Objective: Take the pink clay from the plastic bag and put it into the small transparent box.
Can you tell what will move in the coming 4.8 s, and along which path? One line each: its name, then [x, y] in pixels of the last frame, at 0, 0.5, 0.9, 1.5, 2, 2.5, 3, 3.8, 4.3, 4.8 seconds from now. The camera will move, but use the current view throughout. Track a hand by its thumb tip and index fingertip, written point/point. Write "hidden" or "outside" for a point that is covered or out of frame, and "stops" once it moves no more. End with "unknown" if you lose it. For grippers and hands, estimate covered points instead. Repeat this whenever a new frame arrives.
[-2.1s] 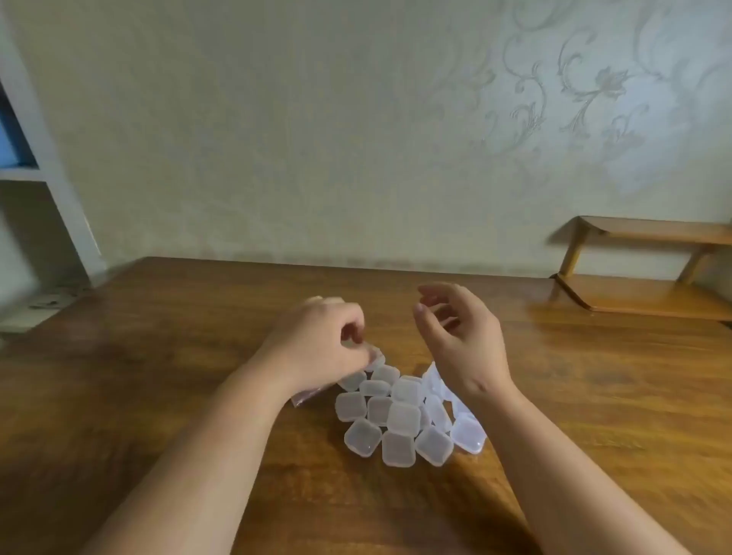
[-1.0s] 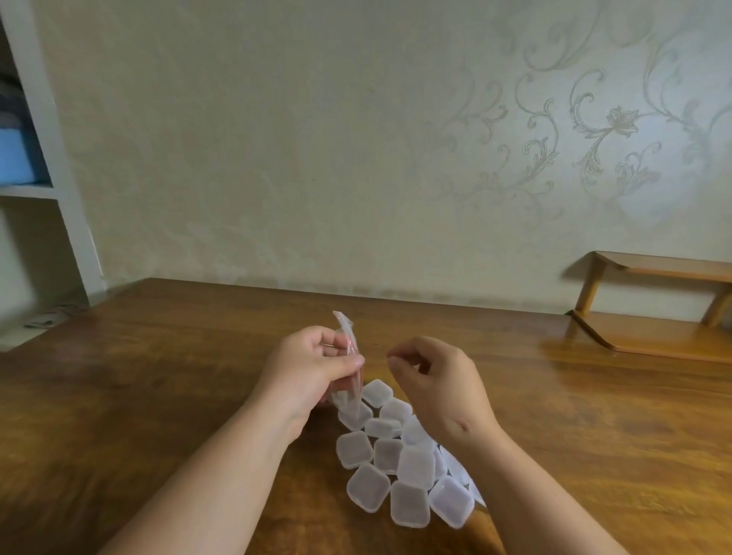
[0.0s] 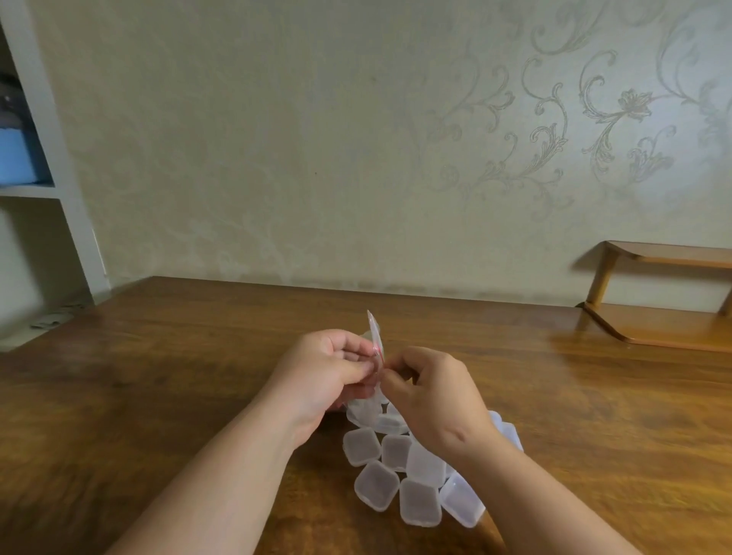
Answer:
clear plastic bag of colorful clay pieces: [361, 372] [355, 371] [350, 367] [362, 352] [379, 346] [374, 348] [382, 347] [377, 347] stops
left hand: [367, 372]/[379, 356] [338, 340]/[349, 325] [340, 324]/[352, 316] [340, 325]/[341, 334] [375, 363]/[364, 320] [366, 346]/[368, 321] [372, 348]/[370, 327] [370, 351]/[361, 322] [375, 349]/[359, 317] [377, 355]/[363, 320]
right hand: [384, 366]/[376, 383] [416, 342]/[416, 345] [359, 387]/[363, 367] [427, 357]/[397, 357] [410, 366]/[411, 376] [392, 363]/[384, 366] [388, 366]/[397, 366] [386, 370]/[392, 370] [379, 369]/[377, 359] [375, 370]/[378, 353]

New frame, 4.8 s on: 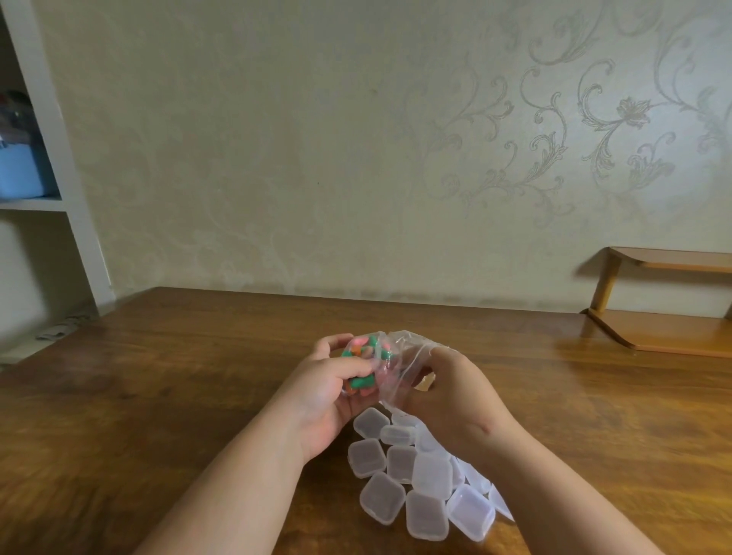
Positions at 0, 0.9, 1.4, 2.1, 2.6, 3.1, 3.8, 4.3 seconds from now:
clear plastic bag of colorful clay pieces: [381, 362] [389, 364] [360, 358] [369, 377] [312, 372] stops
pink clay pieces: hidden hidden [409, 358] [432, 365] [437, 382] [435, 391] [429, 392] [428, 391]
small transparent box: [371, 423] [371, 423] [371, 423] [371, 423] [375, 421] [392, 379] [408, 372] [400, 377]
left hand: [381, 365]/[366, 330] [381, 379]/[370, 328] [338, 356]/[326, 325] [361, 369]/[386, 368] [383, 418]/[397, 400] [401, 389]/[404, 367] [411, 382]/[416, 356] [407, 399]/[413, 354]
right hand: [380, 380]/[383, 362] [388, 377]/[385, 362] [413, 358]/[407, 355] [434, 351]/[422, 347] [439, 371]/[429, 365] [442, 380]/[425, 378] [426, 372]/[419, 378] [442, 382]/[418, 381]

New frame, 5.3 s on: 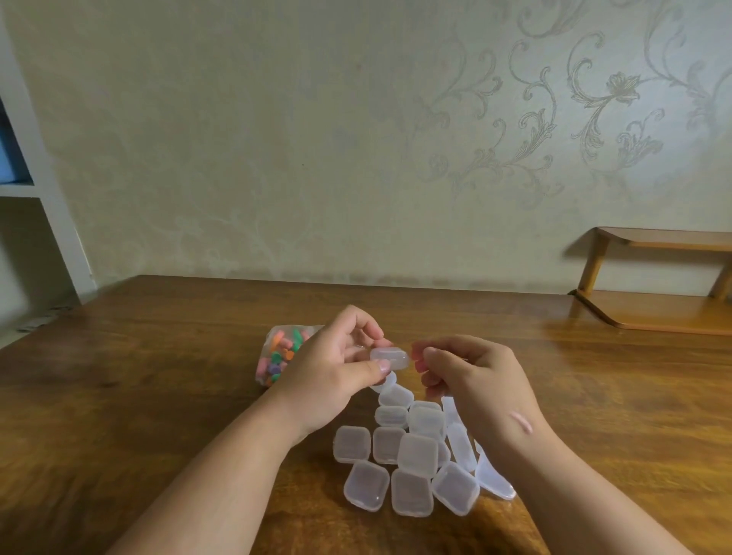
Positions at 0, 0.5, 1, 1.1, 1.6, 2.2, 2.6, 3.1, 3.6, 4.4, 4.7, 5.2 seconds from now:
pink clay pieces: [417, 358] hidden hidden hidden hidden hidden [436, 361] [411, 349] [406, 353] [410, 352] [419, 346] [406, 348]
small transparent box: [389, 358] [392, 368] [388, 359] [392, 355] [396, 347] [399, 340] [395, 358] [391, 356] [387, 355] [394, 354] [406, 347] [406, 347]
left hand: [390, 361]/[386, 342] [395, 387]/[418, 346] [403, 376]/[391, 344] [402, 374]/[396, 344] [396, 363]/[394, 340] [376, 312]/[388, 304] [403, 378]/[416, 333] [409, 371]/[408, 334] [412, 372]/[405, 328] [418, 376]/[407, 321] [373, 326]/[403, 319] [400, 340]/[399, 314]
right hand: [428, 350]/[411, 349] [405, 355]/[399, 359] [394, 354]/[395, 377] [400, 349]/[398, 364] [406, 348]/[402, 358] [413, 356]/[406, 371] [429, 339]/[415, 360] [417, 349]/[414, 341] [407, 347]/[409, 343] [413, 347]/[423, 329] [422, 345]/[426, 335] [414, 335]/[411, 338]

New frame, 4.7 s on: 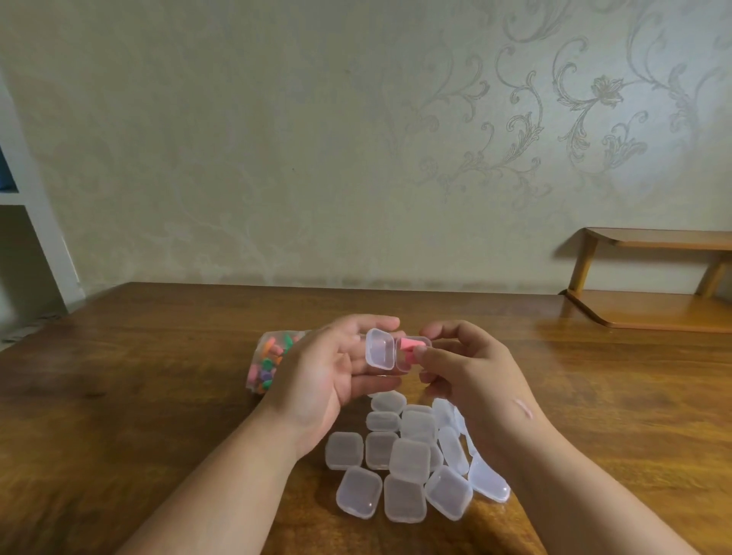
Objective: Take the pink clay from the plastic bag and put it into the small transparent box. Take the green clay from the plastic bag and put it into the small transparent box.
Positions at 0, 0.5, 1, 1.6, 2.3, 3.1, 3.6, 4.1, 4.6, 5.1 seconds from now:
clear plastic bag of colorful clay pieces: [271, 358] [271, 358] [330, 356] [319, 360] [320, 361] [317, 360] [292, 358] stops
pink clay pieces: [409, 350] [397, 352] [425, 361] [424, 370] [422, 381] stops
small transparent box: [397, 351] [397, 351] [425, 361] [424, 370] [422, 381] stops
green clay pieces: hidden hidden hidden [339, 378] [341, 365] [344, 349] [408, 354] [405, 353] [403, 357] [421, 346]
left hand: [364, 330]/[394, 322] [391, 344]/[390, 318] [323, 350]/[335, 323] [309, 342]/[313, 334] [310, 338]/[317, 335] [316, 341]/[315, 336] [402, 353]/[408, 341] [380, 354]/[394, 334] [393, 364]/[399, 344] [374, 362]/[393, 351]
right hand: [414, 348]/[417, 338] [405, 338]/[402, 342] [425, 349]/[429, 336] [377, 384]/[343, 362] [333, 377]/[343, 372] [359, 349]/[345, 343] [410, 345]/[405, 355] [413, 361]/[413, 353] [414, 350]/[413, 346] [422, 349]/[425, 339]

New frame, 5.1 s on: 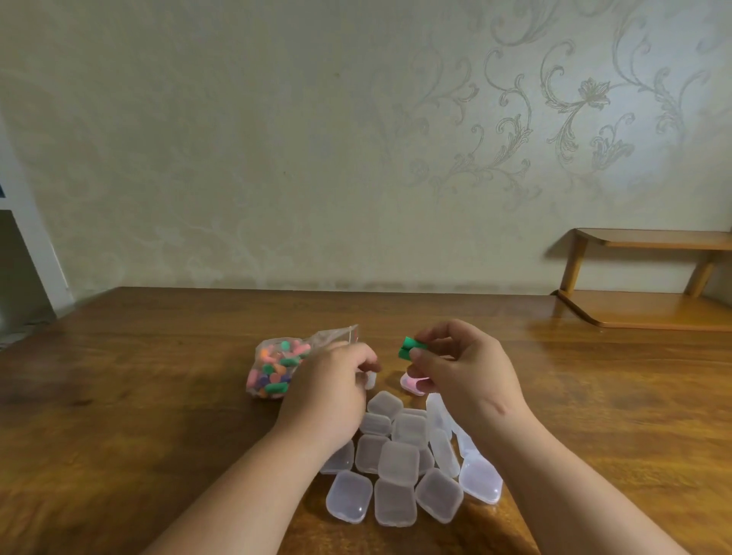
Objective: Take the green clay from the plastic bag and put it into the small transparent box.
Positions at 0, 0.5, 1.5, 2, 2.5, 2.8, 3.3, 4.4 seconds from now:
green clay pieces: [411, 348] [409, 352] [411, 353] [402, 362] [403, 358] [397, 374] [396, 372] [418, 349]
small transparent box: [385, 405] [385, 405] [372, 352] [376, 358] [377, 357] [376, 350] [378, 352] [370, 362]
left hand: [365, 365]/[384, 354] [396, 395]/[393, 378] [378, 367]/[374, 323] [379, 374]/[391, 310] [378, 366]/[384, 337] [382, 366]/[381, 339] [385, 368]/[378, 346] [386, 374]/[379, 337]
right hand: [413, 351]/[415, 341] [411, 354]/[412, 345] [412, 353]/[407, 340] [383, 364]/[389, 350] [405, 349]/[400, 344] [392, 353]/[392, 353] [390, 361]/[384, 355] [409, 344]/[417, 333]

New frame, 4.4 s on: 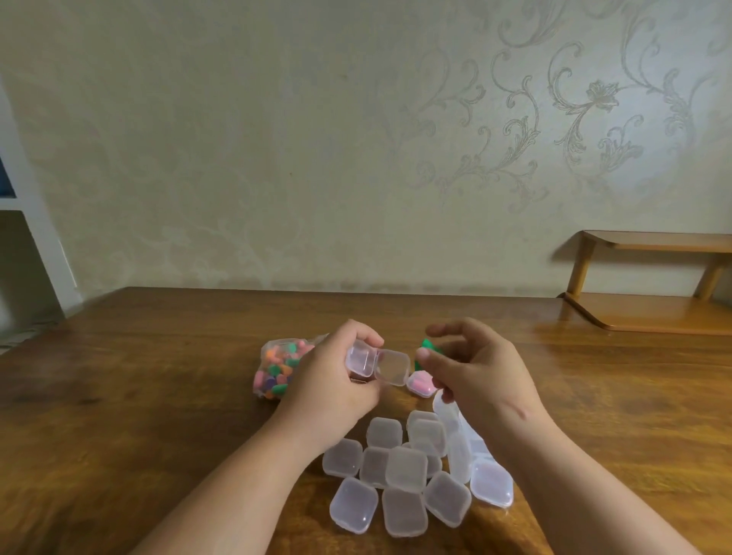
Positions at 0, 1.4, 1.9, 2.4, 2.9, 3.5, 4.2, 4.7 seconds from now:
clear plastic bag of colorful clay pieces: [282, 365] [282, 365] [282, 365] [282, 365] [282, 365] [296, 357] [355, 351] [345, 380]
green clay pieces: [426, 351] [394, 364] [394, 363] [395, 364] [395, 357] [456, 366] hidden hidden
small transparent box: [377, 364] [381, 360] [382, 360] [382, 360] [395, 356] [456, 366] hidden hidden
left hand: [393, 376]/[386, 338] [401, 376]/[387, 336] [397, 376]/[388, 334] [395, 377]/[388, 335] [381, 355]/[406, 323] [362, 361]/[373, 345] [348, 341]/[361, 313] [331, 351]/[298, 371]
right hand: [416, 346]/[424, 334] [402, 353]/[409, 343] [402, 354]/[413, 333] [403, 354]/[412, 337] [409, 347]/[408, 343] [456, 346]/[463, 346] [394, 375]/[353, 357] [393, 372]/[366, 363]

